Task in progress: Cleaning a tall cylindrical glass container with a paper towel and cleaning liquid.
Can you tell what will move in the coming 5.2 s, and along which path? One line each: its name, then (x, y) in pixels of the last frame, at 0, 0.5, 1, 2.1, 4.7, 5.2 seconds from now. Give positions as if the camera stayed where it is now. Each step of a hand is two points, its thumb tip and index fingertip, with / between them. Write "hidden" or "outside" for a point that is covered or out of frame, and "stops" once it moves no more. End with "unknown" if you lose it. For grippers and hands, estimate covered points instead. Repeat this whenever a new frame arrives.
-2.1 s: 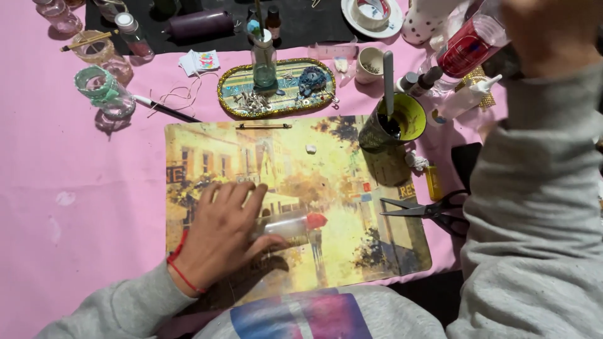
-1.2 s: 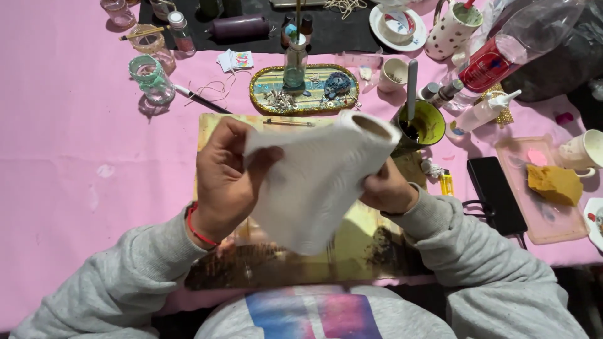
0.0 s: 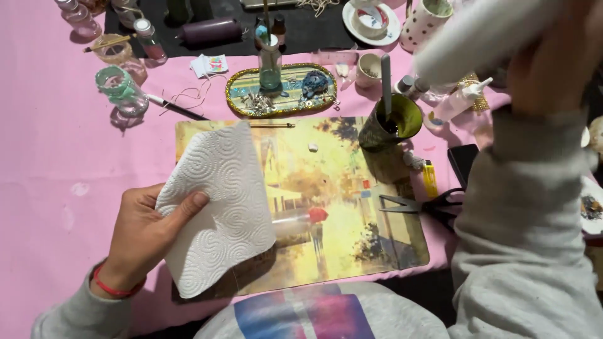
paper towel roll: (490, 33) (421, 28) (417, 30) (431, 33) stops
white paper towel sheet: (219, 207) (218, 206) (222, 206) (291, 258) (282, 228) (283, 229)
clear plastic bottle with red label: (480, 56) (480, 56) (480, 56) (480, 56) (479, 42) (482, 44)
left hand: (202, 198)/(210, 196) (204, 194)/(213, 191) (210, 196)/(218, 194) (297, 260)/(304, 236) (277, 204)/(277, 186) (278, 206)/(277, 191)
right hand: (441, 99)/(415, 86) (420, 0)/outside (429, 4)/outside (314, 279)/(309, 208) (556, 44)/(572, 17) (552, 71)/(565, 39)

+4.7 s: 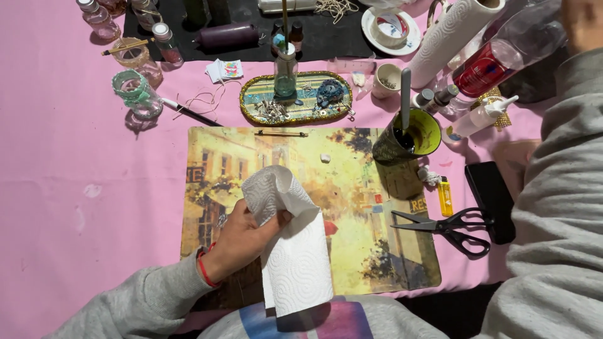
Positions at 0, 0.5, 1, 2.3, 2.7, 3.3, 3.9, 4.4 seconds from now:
white paper towel sheet: (290, 240) (291, 241) (293, 242) (282, 219) (286, 211) (279, 204) (292, 195) (287, 190)
clear plastic bottle with red label: (499, 57) (502, 59) (505, 57) hidden hidden (374, 248) (374, 249) (377, 255)
left hand: (285, 216)/(286, 197) (286, 218)/(286, 202) (288, 219)/(290, 204) (282, 216)/(283, 197) (268, 189)/(276, 176) (241, 168)/(305, 178) (271, 169)/(296, 180) (265, 164)/(285, 172)
right hand: (583, 59)/(601, 31) (578, 87)/(593, 54) (570, 106)/(577, 69) unknown

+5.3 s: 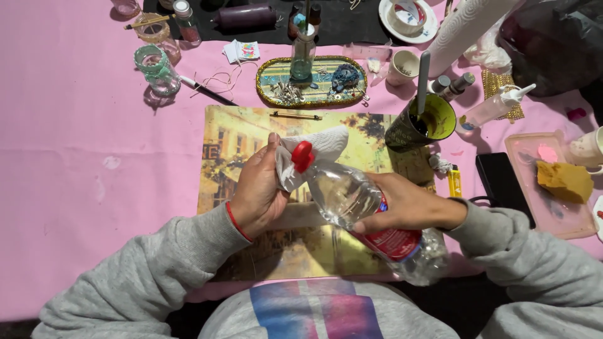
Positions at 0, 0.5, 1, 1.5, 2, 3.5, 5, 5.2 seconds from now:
tall clear glass cylinder: (294, 216) (294, 216) (294, 216) (294, 216) (294, 216) (294, 216) (291, 208) (289, 187)
white paper towel sheet: (306, 158) (271, 164) (228, 147) (224, 164) (256, 173) (325, 175) (342, 160) (366, 151)
clear plastic bottle with red label: (375, 218) (378, 201) (451, 125) (495, 78) (525, 47) (528, 40) stops
left hand: (270, 136)/(298, 140) (259, 134)/(275, 146) (204, 124)/(221, 125) (218, 156)/(234, 146) (251, 163)/(257, 152) (309, 178)/(315, 160) (307, 230)/(297, 198) (305, 203)/(297, 161)
right hand: (357, 230)/(344, 194) (372, 230)/(358, 166) unknown

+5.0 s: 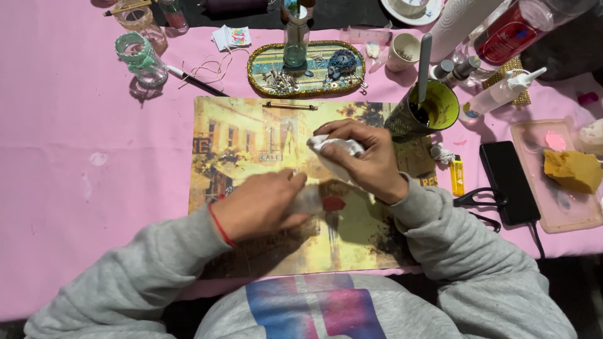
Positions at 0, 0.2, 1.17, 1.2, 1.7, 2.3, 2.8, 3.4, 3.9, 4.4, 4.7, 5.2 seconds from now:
tall clear glass cylinder: (283, 202) (278, 181) (261, 162) (261, 162) (265, 171) (266, 174) (255, 212) (276, 179) (278, 178) (276, 181) (281, 185) (284, 191)
white paper towel sheet: (335, 153) (358, 144) (322, 187) (324, 187) (317, 184) (318, 187) (310, 188) (323, 194) (360, 142) (330, 169) (331, 175) (332, 179)
left hand: (302, 225)/(292, 193) (300, 198)/(291, 156) (286, 153)/(276, 152) (287, 153)/(277, 152) (290, 168)/(283, 158) (291, 177)/(284, 162) (273, 229)/(281, 222) (286, 199)/(287, 178) (296, 184)/(287, 167) (286, 179)/(278, 168) (291, 185)/(282, 170) (302, 207)/(290, 184)
right hand: (325, 154)/(330, 144) (342, 150)/(350, 125) (310, 190)/(296, 164) (312, 190)/(297, 164) (310, 190)/(306, 178) (312, 193)/(311, 183) (328, 199)/(318, 195) (320, 203)/(314, 192) (363, 130)/(358, 131) (310, 165)/(305, 161) (312, 165)/(307, 163) (311, 169)/(310, 170)

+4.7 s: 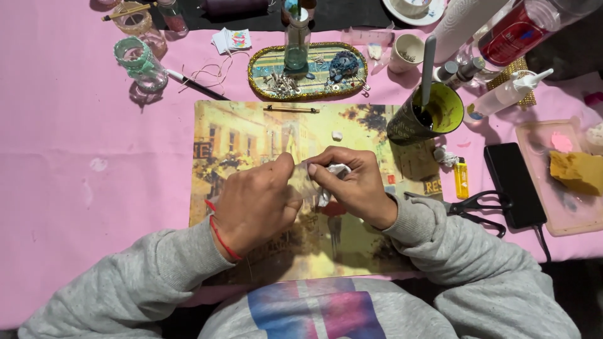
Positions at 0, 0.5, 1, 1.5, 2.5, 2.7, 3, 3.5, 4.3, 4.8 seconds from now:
white paper towel sheet: (332, 179) (332, 183) (330, 183) (329, 185) (329, 184) (328, 184) (330, 184) (333, 183) (335, 179) (317, 166)
left hand: (292, 190)/(282, 175) (302, 211)/(291, 189) (289, 198)/(278, 180) (296, 204)/(280, 183) (288, 194)/(279, 177) (298, 203)/(281, 181) (296, 196)/(281, 180) (299, 200)/(283, 181) (295, 200)/(284, 179) (284, 186)/(272, 167)
right hand: (312, 169)/(308, 167) (312, 174)/(310, 174) (309, 172)/(302, 170) (308, 171)/(306, 177) (307, 170)/(306, 177) (307, 170)/(312, 182) (307, 174)/(309, 181) (307, 176)/(312, 183) (318, 160)/(317, 171) (323, 174)/(320, 158)

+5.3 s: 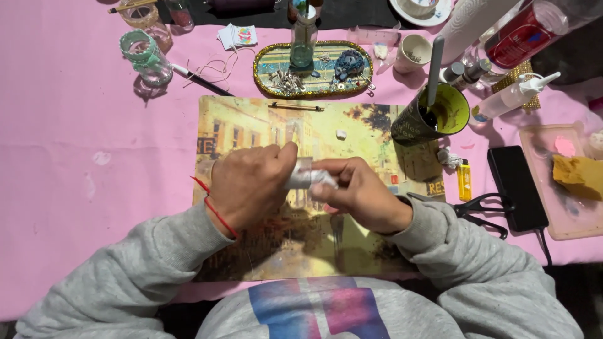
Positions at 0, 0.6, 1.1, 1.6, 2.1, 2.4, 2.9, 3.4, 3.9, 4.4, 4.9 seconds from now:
tall clear glass cylinder: (266, 175) (252, 202) (276, 176) (279, 176) (281, 182) (270, 202) (279, 178) (272, 181) (272, 191) (273, 210) (282, 167)
white paper towel sheet: (316, 178) (315, 185) (323, 181) (325, 188) (324, 202) (305, 196) (326, 182) (337, 186) (324, 202) (312, 205) (339, 162)
left hand: (282, 171)/(277, 164) (272, 223)/(278, 209) (288, 192)/(289, 175) (299, 189)/(294, 171) (296, 187)/(295, 170) (281, 220)/(285, 207) (299, 192)/(296, 179) (300, 183)/(294, 178) (300, 207)/(294, 181) (285, 241)/(313, 233) (284, 163)/(283, 156)
right hand: (312, 195)/(295, 176) (335, 200)/(312, 199) (328, 195)/(312, 184) (330, 198)/(318, 182) (322, 227)/(306, 190) (332, 204)/(308, 203) (328, 194)/(306, 180) (325, 194)/(318, 192) (319, 212)/(314, 198) (338, 212)/(327, 207) (319, 168)/(317, 161)

